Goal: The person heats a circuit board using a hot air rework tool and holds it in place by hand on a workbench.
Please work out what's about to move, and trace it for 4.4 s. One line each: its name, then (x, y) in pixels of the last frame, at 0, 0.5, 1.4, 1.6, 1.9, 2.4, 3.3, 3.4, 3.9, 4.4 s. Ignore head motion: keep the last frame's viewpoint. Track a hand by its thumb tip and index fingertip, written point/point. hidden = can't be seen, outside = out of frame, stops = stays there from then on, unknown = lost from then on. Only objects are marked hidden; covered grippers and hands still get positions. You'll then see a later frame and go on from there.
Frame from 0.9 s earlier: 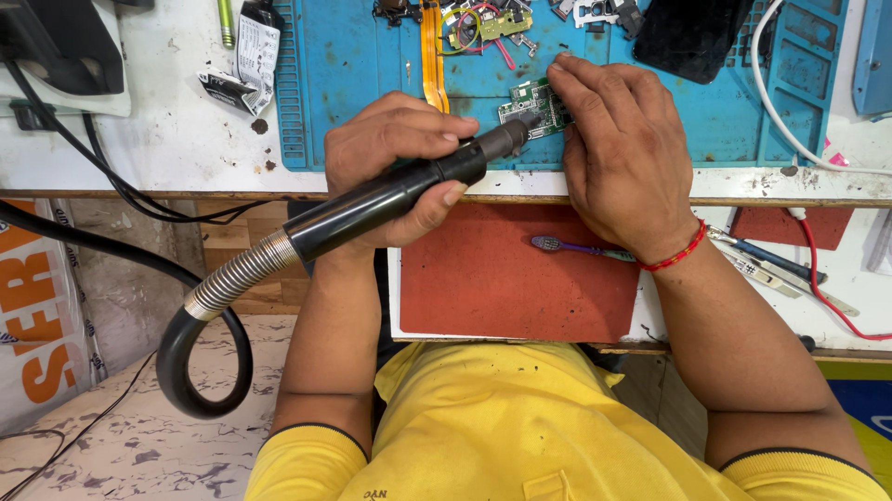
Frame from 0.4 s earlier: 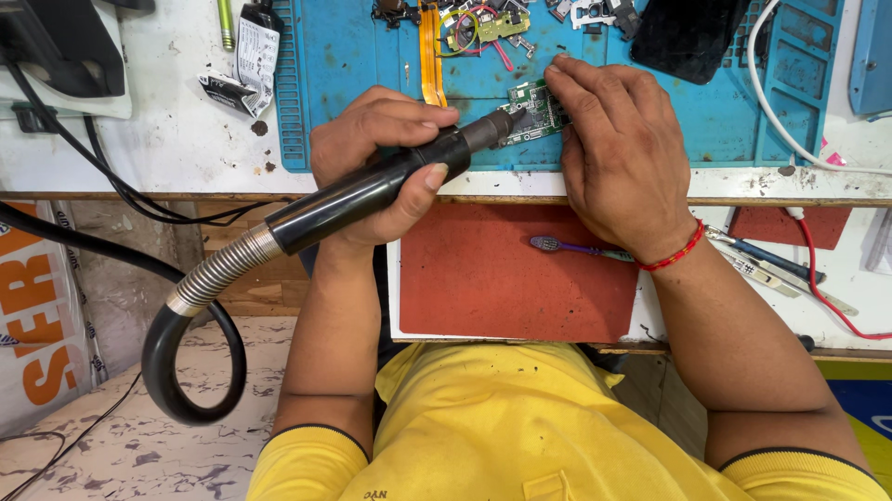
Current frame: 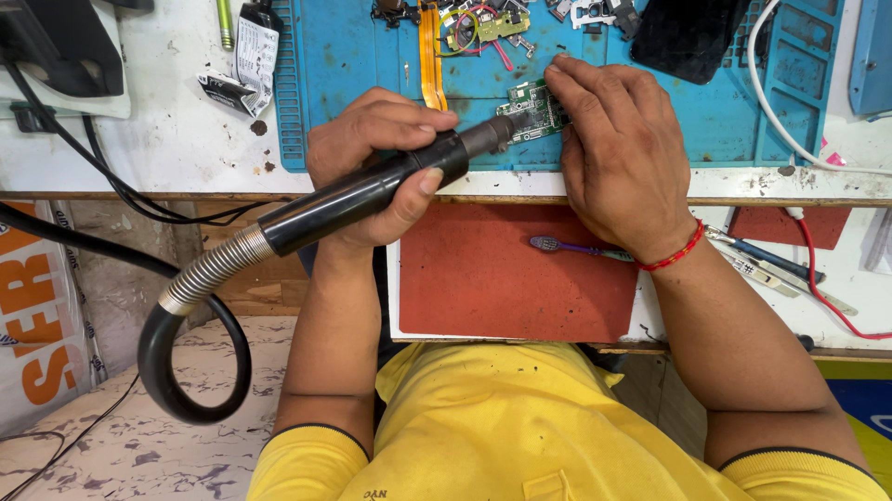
black hot air rework gun with hose: (362, 192) (364, 197) (371, 194) (368, 195) (337, 190) (340, 188) (333, 185) (344, 196) (364, 191) (357, 194)
left hand: (443, 177)/(429, 142) (440, 172)/(427, 140) (448, 172)/(433, 138) (447, 173)/(431, 139) (402, 154)/(394, 129) (413, 158)/(403, 135) (402, 150)/(396, 134) (410, 158)/(403, 139) (439, 164)/(422, 135) (429, 164)/(416, 139)

